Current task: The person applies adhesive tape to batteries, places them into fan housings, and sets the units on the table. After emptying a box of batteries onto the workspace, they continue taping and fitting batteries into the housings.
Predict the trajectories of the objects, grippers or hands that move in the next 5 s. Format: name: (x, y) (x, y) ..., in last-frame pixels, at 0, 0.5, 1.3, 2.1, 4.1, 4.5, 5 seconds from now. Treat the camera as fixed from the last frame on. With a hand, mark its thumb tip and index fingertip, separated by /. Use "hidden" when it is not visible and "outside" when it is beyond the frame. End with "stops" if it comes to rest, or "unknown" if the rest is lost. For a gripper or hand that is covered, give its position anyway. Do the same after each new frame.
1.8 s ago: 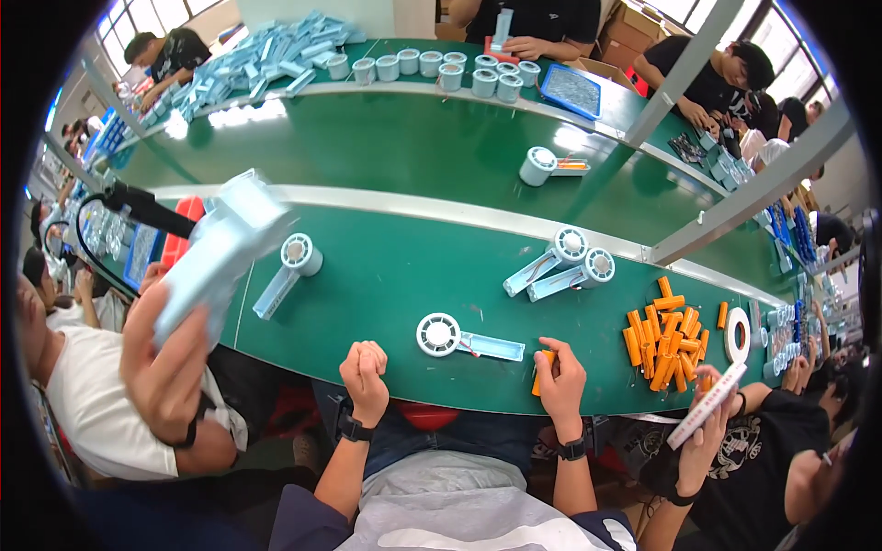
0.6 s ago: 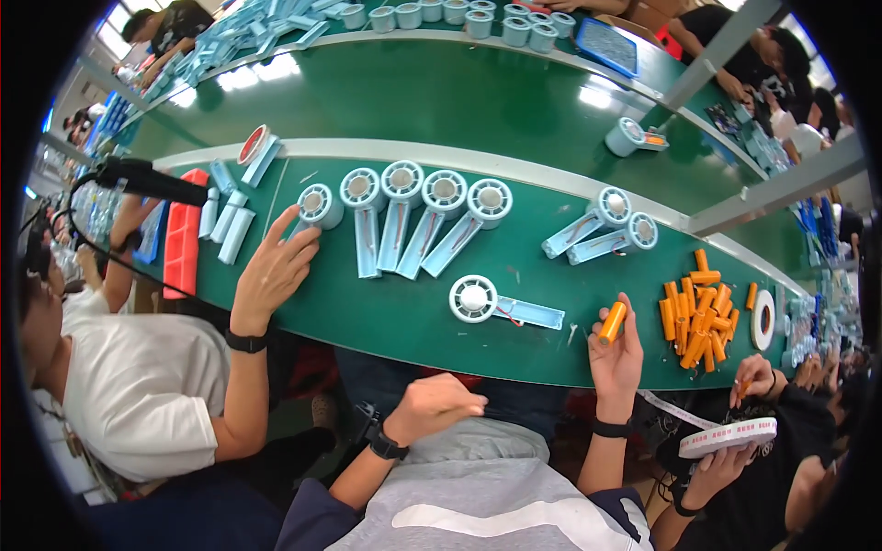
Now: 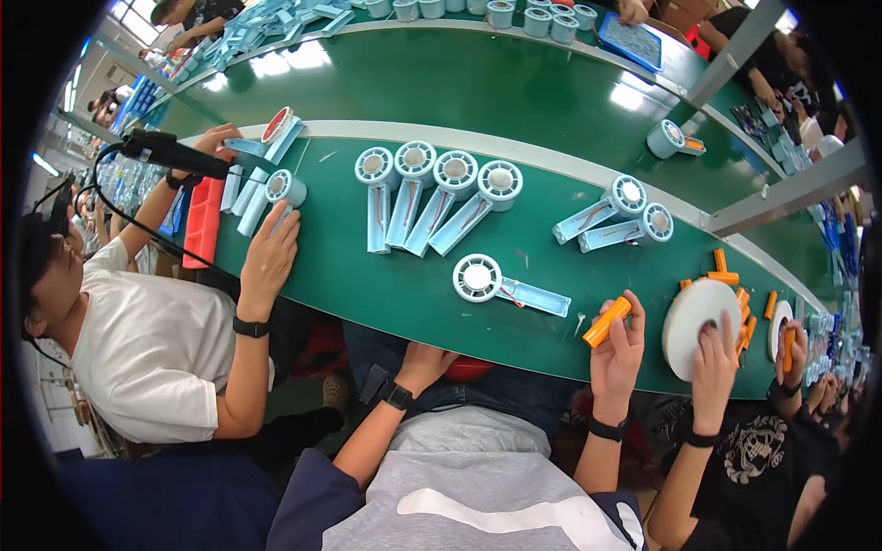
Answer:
large white tape roll: (701, 329) (701, 329) (701, 329) (701, 329) (701, 329) (686, 332) (632, 364)
orange battery: (606, 321) (596, 321) (588, 321) (591, 323) (609, 441) (656, 445) (667, 432)
left hand: (458, 345)/(456, 328) (465, 360)/(460, 348) (459, 344)/(465, 330) (459, 332)/(464, 322) (628, 379)/(659, 356) (647, 382)/(688, 330) (572, 404)/(620, 348)
right hand: (615, 318)/(622, 290) (603, 319)/(612, 292) (594, 318)/(602, 293) (597, 319)/(605, 292) (612, 419)/(616, 409) (647, 425)/(659, 424) (664, 405)/(687, 389)

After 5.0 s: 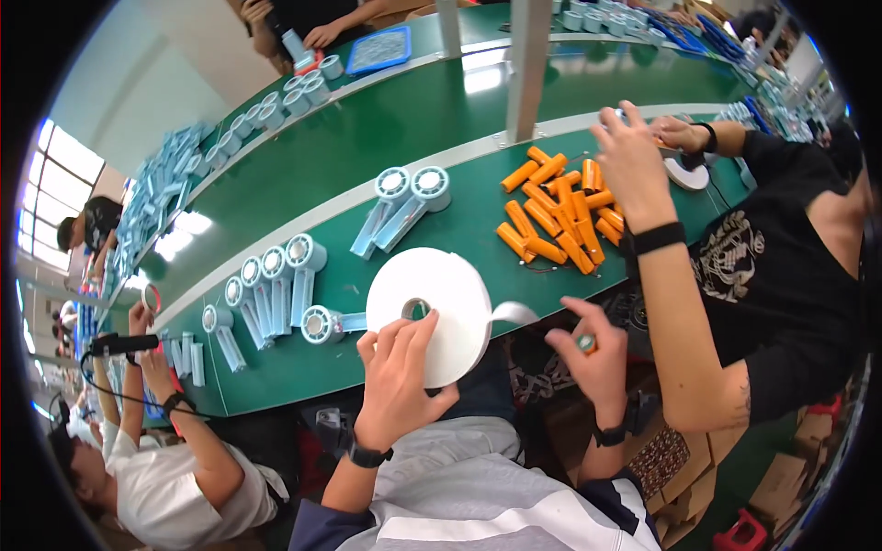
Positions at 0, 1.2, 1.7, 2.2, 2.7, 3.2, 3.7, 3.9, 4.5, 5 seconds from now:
large white tape roll: (427, 315) (332, 345) (334, 347) (372, 337) (490, 303) stops
orange battery: (587, 344) (479, 285) (367, 330) (423, 282) (513, 277) (422, 270) (388, 304) (391, 305) (400, 307) (406, 309)
light blue fan housing: (335, 324) (335, 324) (335, 324) (335, 324) (335, 324) (355, 306) (358, 323) (355, 327) (365, 323) (393, 313)
left hand: (450, 377)/(431, 308) (367, 379)/(325, 335) (369, 390)/(335, 343) (406, 379)/(390, 344) (486, 354)/(464, 304) (359, 313)/(356, 304) (362, 316)/(363, 313) (359, 317)/(360, 313) (369, 315)/(365, 311) (394, 316)/(384, 316)
right hand: (561, 322)/(576, 292) (478, 277)/(477, 259) (359, 320)/(354, 301) (437, 234)/(446, 235) (535, 248)/(535, 231) (434, 253)/(425, 238) (408, 309)/(390, 291) (404, 319)/(376, 310) (412, 309)/(396, 309) (422, 315)/(424, 304)

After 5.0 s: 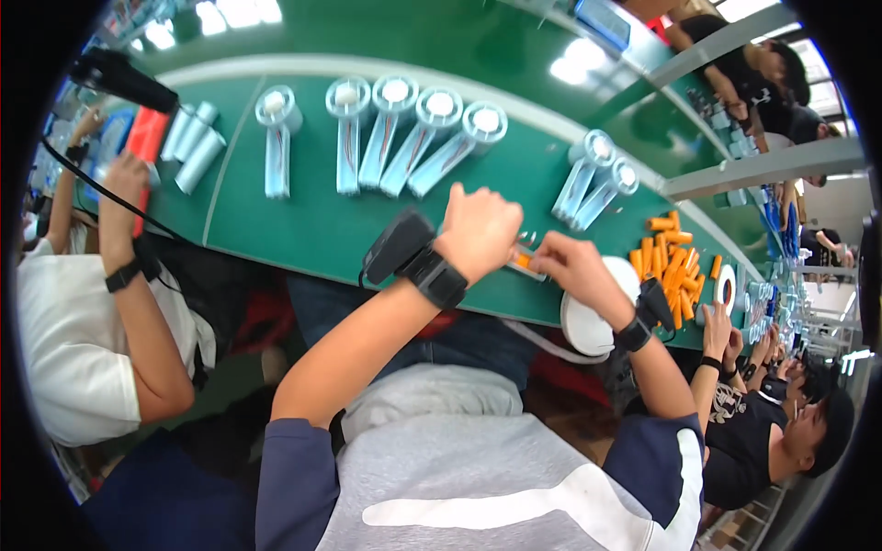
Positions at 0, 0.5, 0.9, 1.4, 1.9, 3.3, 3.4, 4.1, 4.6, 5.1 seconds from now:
large white tape roll: (599, 306) (599, 306) (599, 306) (590, 311) (587, 308) (499, 273) (493, 278) (435, 274) (409, 233) (300, 209)
orange battery: (524, 260) (535, 72) (542, 56) (550, 38) stops
light blue fan housing: (517, 258) (510, 78) (563, 96) (566, 61) stops
orange battery: hidden hidden hidden hidden hidden (580, 253) (573, 260) (579, 297) (512, 332) (530, 336)
left hand: (507, 258)/(496, 250) (507, 78)/(483, 77) (560, 131)/(569, 105) (550, 348)/(592, 326) (550, 347)/(590, 320) (494, 334)/(485, 259) (491, 337)/(480, 262) (472, 337)/(450, 264) (452, 297)/(420, 217) (383, 248)/(277, 191)
right hand: (532, 275)/(535, 265) (643, 240)/(638, 234) (596, 229)/(599, 223) (724, 313)/(714, 297) (627, 360)/(622, 357) (581, 267)/(591, 259) (572, 271)/(580, 257) (575, 281)/(572, 262) (494, 310)/(481, 292) (530, 309)/(526, 295)

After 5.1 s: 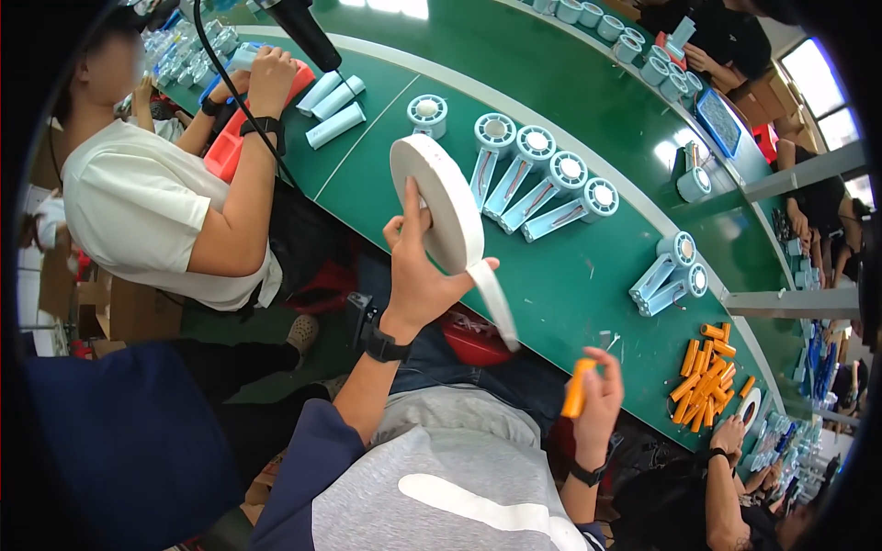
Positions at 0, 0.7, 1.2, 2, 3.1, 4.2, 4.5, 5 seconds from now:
large white tape roll: (436, 205) (521, 298) (596, 345) (604, 335) stops
orange battery: (577, 388) (612, 319) (778, 345) (662, 388) (572, 285) (550, 293) (545, 295) (535, 284)
light blue fan housing: (664, 264) (664, 264) (664, 264) (673, 236) (530, 290) (519, 278) stops
left hand: (492, 266)/(418, 180) (555, 353)/(550, 281) (591, 401)/(612, 354) (652, 238)/(654, 237) (521, 299)/(515, 290) (515, 264)/(509, 258) (521, 278)/(506, 272) (496, 293)/(524, 265)
right hand: (587, 366)/(588, 352) (627, 304)/(635, 296) (792, 342)/(783, 338) (685, 384)/(681, 378) (587, 281)/(585, 271) (545, 297)/(530, 281) (546, 307)/(532, 297) (540, 291)/(545, 283)

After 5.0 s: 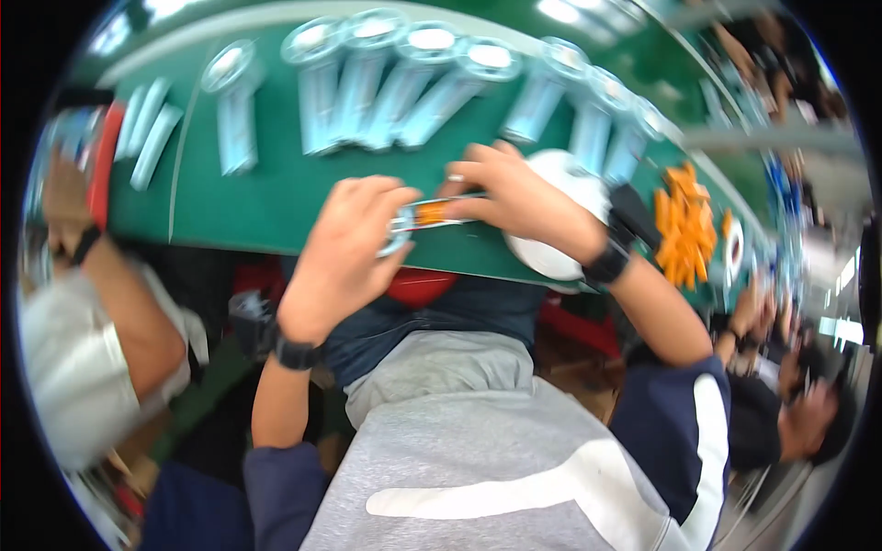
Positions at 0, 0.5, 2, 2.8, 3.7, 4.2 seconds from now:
large white tape roll: (558, 215) (558, 215) (494, 267) (472, 234) (440, 216) (439, 238)
orange battery: (437, 212) (489, 20) (643, 1) stops
light blue fan housing: (416, 220) (428, 42) (651, 51) stops
orange battery: hidden hidden (615, 227) (558, 325) (585, 250) (546, 271)
left hand: (398, 241)/(413, 195) (350, 100)/(343, 43) (497, 352)/(476, 274) (501, 311)/(480, 239) (471, 287)/(432, 226) (482, 307)/(475, 240)
right hand: (451, 211)/(454, 198) (665, 214)/(675, 210) (605, 251)/(614, 225) (530, 320)/(532, 321) (580, 247)/(597, 227) (543, 255)/(550, 215)

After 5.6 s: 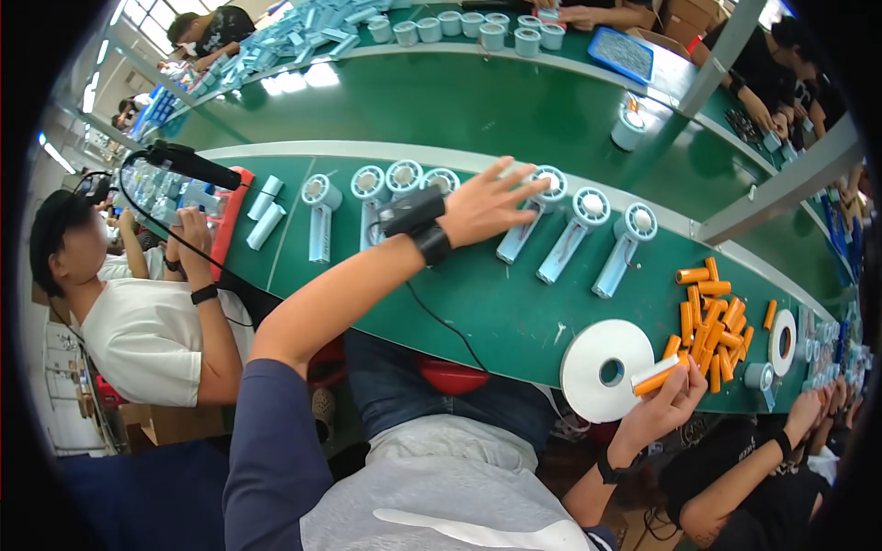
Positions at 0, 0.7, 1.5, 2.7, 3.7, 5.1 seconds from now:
large white tape roll: (609, 371) (609, 371) (609, 371) (609, 371) (609, 371) (473, 350)
orange battery: (660, 375) (571, 377) (506, 344) (537, 330) (488, 128) (527, 138)
light blue fan housing: (532, 209) (476, 351) (456, 339) (509, 334) (469, 132) (514, 142)
orange battery: hidden hidden hidden hidden (664, 333) (545, 411)
left hand: (519, 211)/(522, 211) (455, 363)/(453, 360) (471, 338)/(464, 337) (507, 337)/(500, 331) (454, 136)/(448, 120) (470, 432)/(463, 360)
right hand: (686, 370)/(688, 360) (596, 368)/(593, 349) (517, 347)/(512, 337) (535, 351)/(538, 334) (658, 338)/(666, 347) (505, 410)/(517, 405)

